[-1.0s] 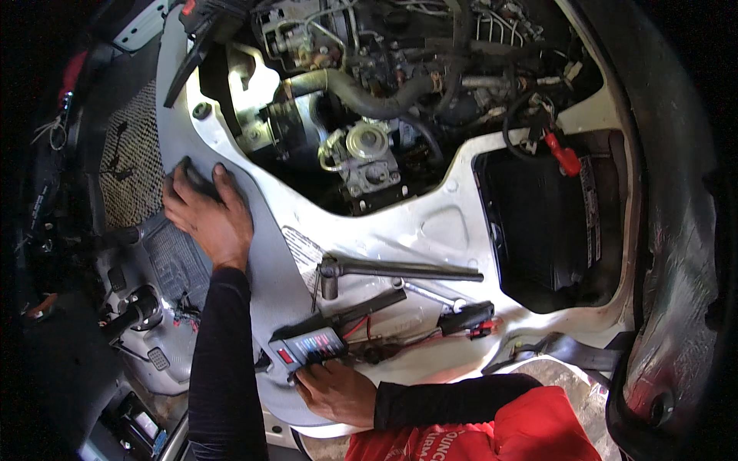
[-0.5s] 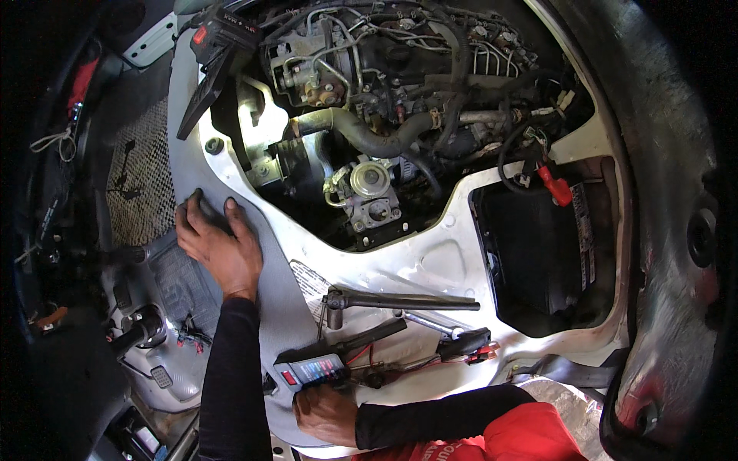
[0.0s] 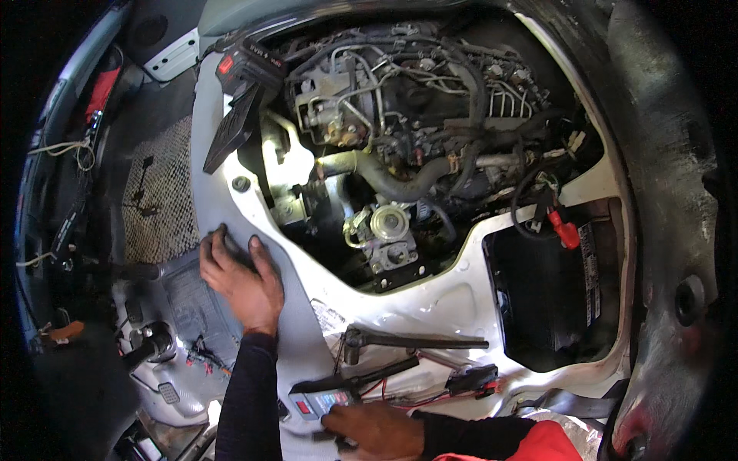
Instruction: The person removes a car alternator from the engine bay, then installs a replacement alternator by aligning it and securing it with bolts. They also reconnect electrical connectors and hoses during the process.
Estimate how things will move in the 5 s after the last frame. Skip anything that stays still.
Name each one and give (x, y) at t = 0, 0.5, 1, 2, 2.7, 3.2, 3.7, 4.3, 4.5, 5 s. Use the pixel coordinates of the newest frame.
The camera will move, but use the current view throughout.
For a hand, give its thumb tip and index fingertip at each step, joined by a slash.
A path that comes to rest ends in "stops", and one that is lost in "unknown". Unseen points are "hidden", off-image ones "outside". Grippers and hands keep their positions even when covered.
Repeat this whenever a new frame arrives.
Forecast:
long dark breaker bar: (415, 341) (415, 341) (415, 341) (415, 341) (415, 341) (415, 341) (415, 341) (404, 339) (404, 338) (421, 415)
short steel socket: (352, 355) (352, 355) (352, 355) (352, 355) (352, 355) (352, 355) (352, 355) (352, 355) (352, 355) (364, 408)
left hand: (255, 241)/(217, 228) (257, 238)/(219, 224) (258, 238)/(219, 225) (237, 335)/(228, 330) (231, 353)/(226, 351) (328, 318)/(319, 307) (309, 355)/(310, 341) (306, 372)/(303, 355) (337, 366)/(323, 346) (394, 416)/(371, 390)
right hand: (345, 451)/(329, 427) (394, 425)/(390, 409) (408, 388)/(398, 369) (423, 249)/(426, 240) (424, 252)/(425, 242) (412, 278)/(412, 263) (448, 274)/(447, 262) (438, 351)/(440, 330) (437, 351)/(438, 329) (452, 419)/(455, 400)

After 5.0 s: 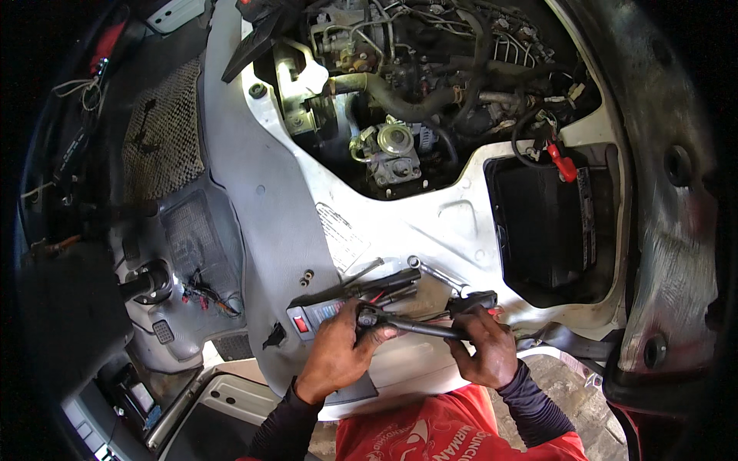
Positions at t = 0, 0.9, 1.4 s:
long dark breaker bar: (424, 328) (424, 343) (467, 311)
short steel socket: (366, 322) (354, 364) hidden
left hand: (395, 332)/(372, 306) (368, 358)/(356, 350) (397, 316)/(394, 301)
right hand: (453, 343)/(457, 321) (448, 348)/(456, 340) (467, 332)/(476, 329)

